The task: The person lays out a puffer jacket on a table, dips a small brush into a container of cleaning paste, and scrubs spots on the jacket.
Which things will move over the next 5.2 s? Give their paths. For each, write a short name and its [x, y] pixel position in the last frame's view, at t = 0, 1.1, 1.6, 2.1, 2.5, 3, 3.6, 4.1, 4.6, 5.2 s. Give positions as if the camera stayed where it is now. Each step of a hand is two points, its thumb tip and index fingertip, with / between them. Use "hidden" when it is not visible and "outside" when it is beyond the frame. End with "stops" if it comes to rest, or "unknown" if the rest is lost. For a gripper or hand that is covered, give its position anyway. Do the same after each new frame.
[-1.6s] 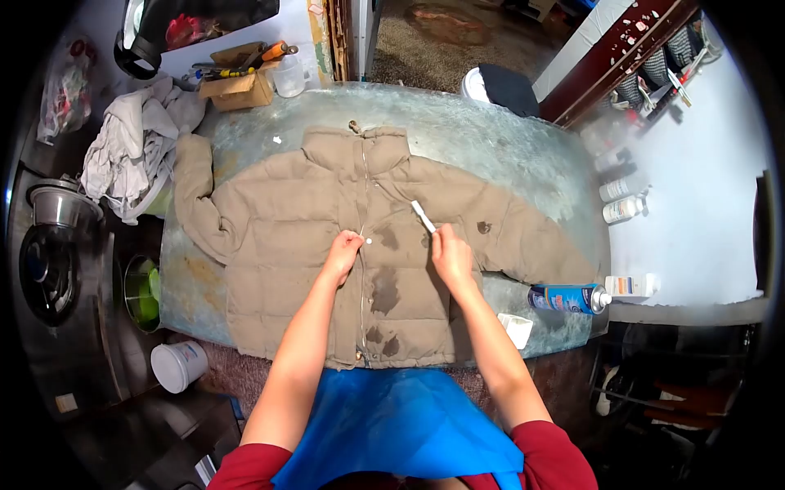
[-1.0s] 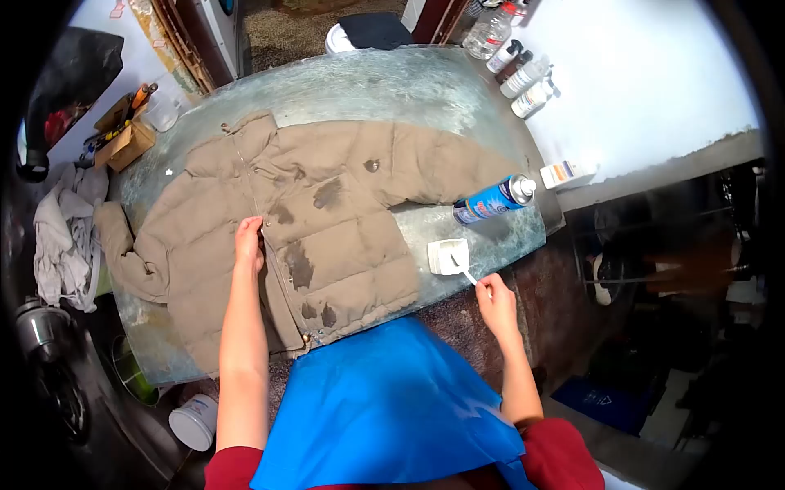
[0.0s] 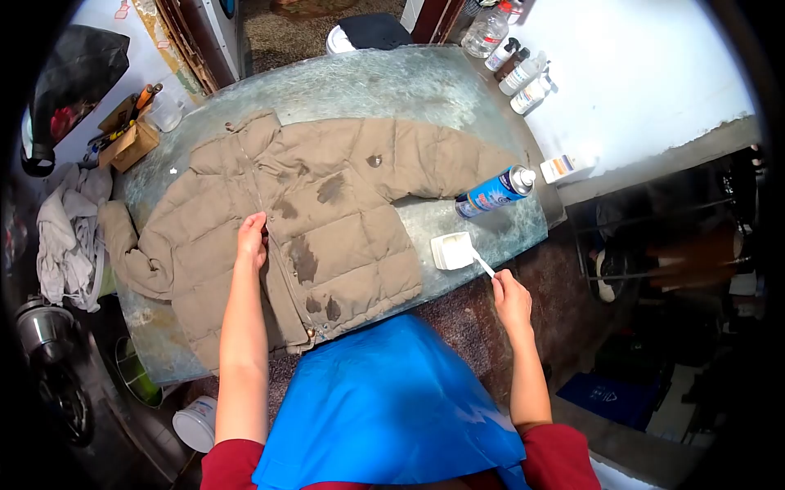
white toothbrush: [485, 265] [275, 202] [278, 194] [278, 207] [280, 204] [289, 203] [292, 198] [440, 229] [467, 261] [485, 258]
left hand: [262, 213]/[263, 215] [267, 222]/[271, 226] [269, 223]/[272, 226] [270, 224]/[273, 226] [272, 225]/[274, 229] [273, 225]/[273, 229] [273, 225]/[273, 229] [267, 220]/[270, 226] [256, 249]/[262, 250] [264, 263]/[268, 263]
right hand: [495, 280]/[499, 280] [289, 208]/[296, 207] [290, 206]/[297, 204] [295, 213]/[303, 210] [293, 213]/[300, 211] [304, 205]/[311, 204] [303, 204]/[309, 200] [462, 251]/[462, 253] [471, 268]/[476, 266] [498, 271]/[504, 269]

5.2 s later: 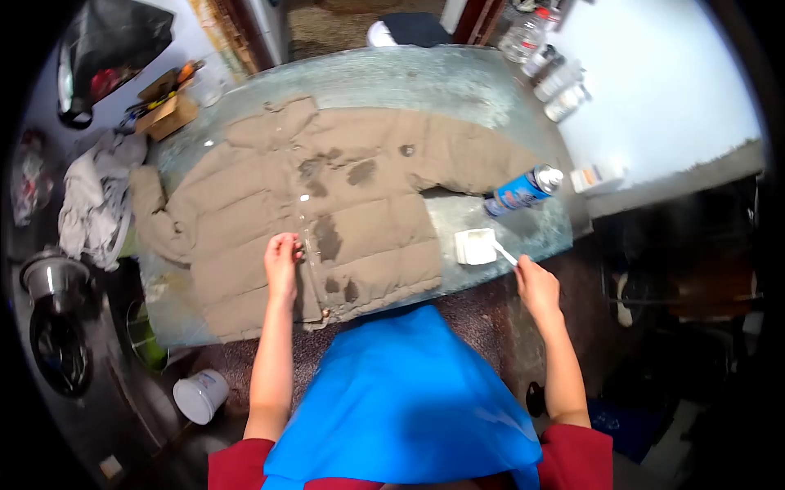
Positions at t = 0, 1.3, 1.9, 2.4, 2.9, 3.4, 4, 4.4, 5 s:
white toothbrush: [507, 255] [348, 209] [353, 220] [350, 225] [375, 201] [496, 261] [501, 253] [507, 253] [371, 242]
left hand: [288, 236]/[292, 236] [307, 216]/[306, 222] [306, 217]/[305, 223] [305, 215]/[305, 221] [305, 216]/[305, 222] [294, 218]/[298, 217] [301, 257]/[302, 253] [285, 269]/[287, 266] [319, 295]/[318, 283]
right hand: [518, 269]/[524, 268] [360, 224]/[368, 224] [368, 229]/[376, 229] [365, 229]/[374, 228] [393, 214]/[397, 215] [506, 270]/[510, 270] [511, 264]/[518, 265] [524, 268]/[528, 268] [387, 257]/[392, 256]

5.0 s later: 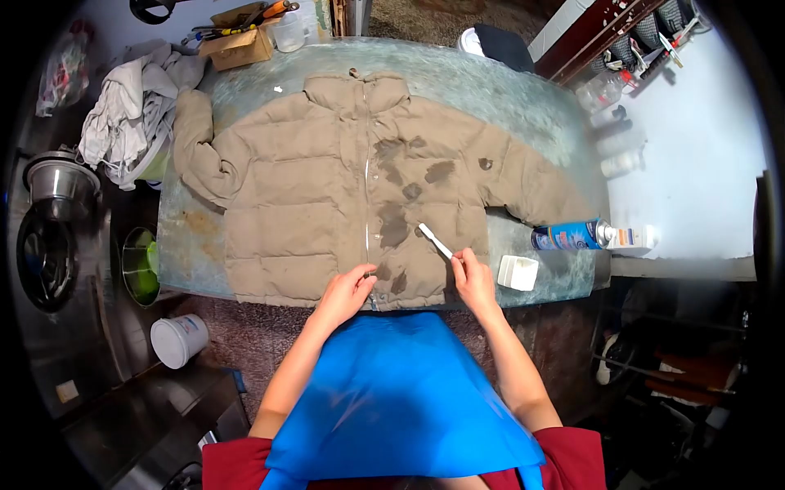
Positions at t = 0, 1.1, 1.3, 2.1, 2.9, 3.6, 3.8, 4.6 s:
white toothbrush: [438, 243] [534, 274] [535, 288] [545, 297] [312, 231] [309, 235] [317, 235] [289, 253]
left hand: [374, 281]/[373, 268] [329, 300]/[328, 291] [344, 303]/[342, 294] [340, 304]/[336, 294] [249, 274]/[247, 263] [265, 236]/[265, 234] [272, 234]/[270, 240] [270, 240]/[271, 249]
right hand: [451, 262]/[454, 262] [543, 296]/[543, 301] [540, 300]/[542, 301] [551, 311]/[547, 308] [322, 257]/[327, 255] [322, 254]/[328, 253] [326, 257]/[333, 257] [303, 274]/[308, 273]

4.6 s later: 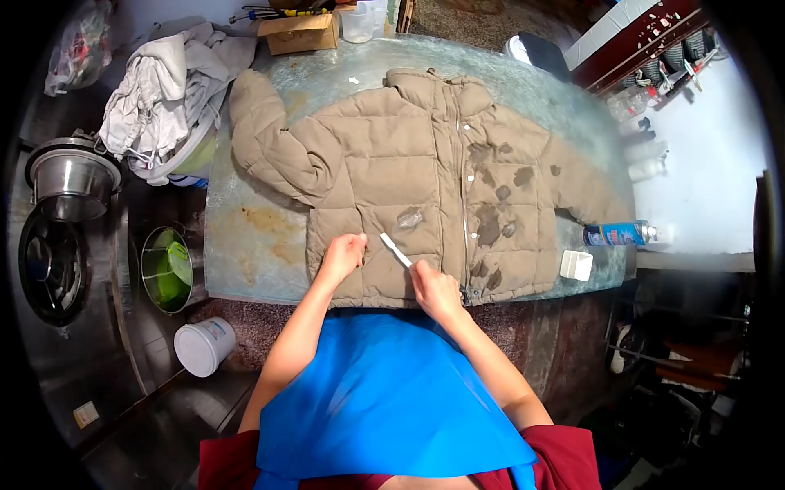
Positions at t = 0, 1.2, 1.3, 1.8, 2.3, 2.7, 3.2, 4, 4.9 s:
white toothbrush: [399, 254] [464, 231] [519, 242] [591, 280] [594, 279] [602, 288] [486, 258] [446, 250] [467, 256]
right hand: [416, 275]/[420, 273] [481, 254]/[481, 251] [531, 266]/[528, 265] [596, 289]/[596, 289] [596, 288]/[598, 289] [605, 301]/[606, 303] [504, 280]/[501, 276] [466, 266]/[470, 265] [480, 276]/[486, 276]

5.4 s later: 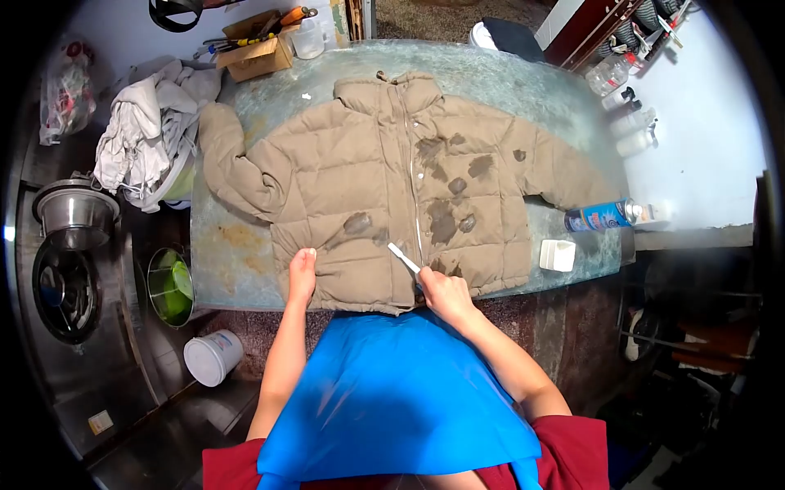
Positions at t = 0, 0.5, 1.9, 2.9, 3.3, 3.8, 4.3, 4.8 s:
white toothbrush: [406, 260] [421, 251] [587, 269] [413, 223] [418, 225] [410, 244] [422, 236] [413, 230]
right hand: [431, 279]/[434, 274] [438, 275]/[440, 270] [591, 284]/[594, 284] [430, 243]/[432, 240] [429, 246]/[434, 246] [432, 260]/[436, 258] [433, 261]/[436, 258] [429, 250]/[433, 248]

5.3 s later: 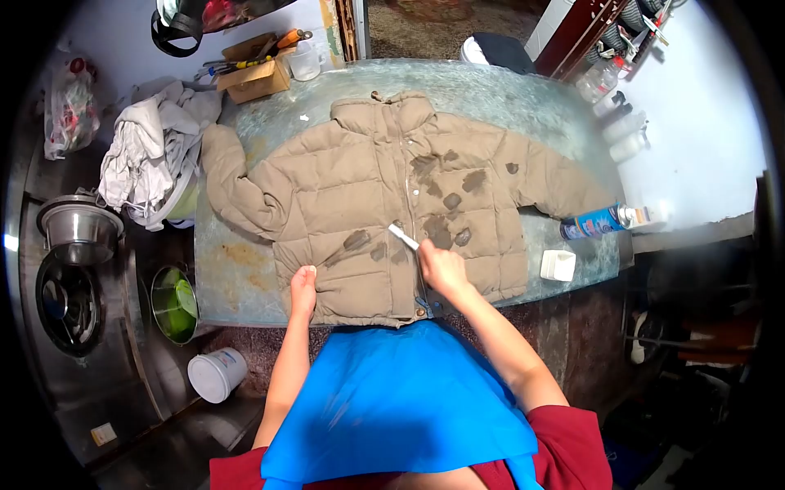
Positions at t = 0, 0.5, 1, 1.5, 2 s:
white toothbrush: [407, 240] [567, 260] [570, 273] [586, 275] [531, 247]
right hand: [423, 253]/[429, 251] [568, 282]/[567, 282] [572, 282]/[574, 284] [591, 290]/[595, 291] [544, 271]/[542, 268]

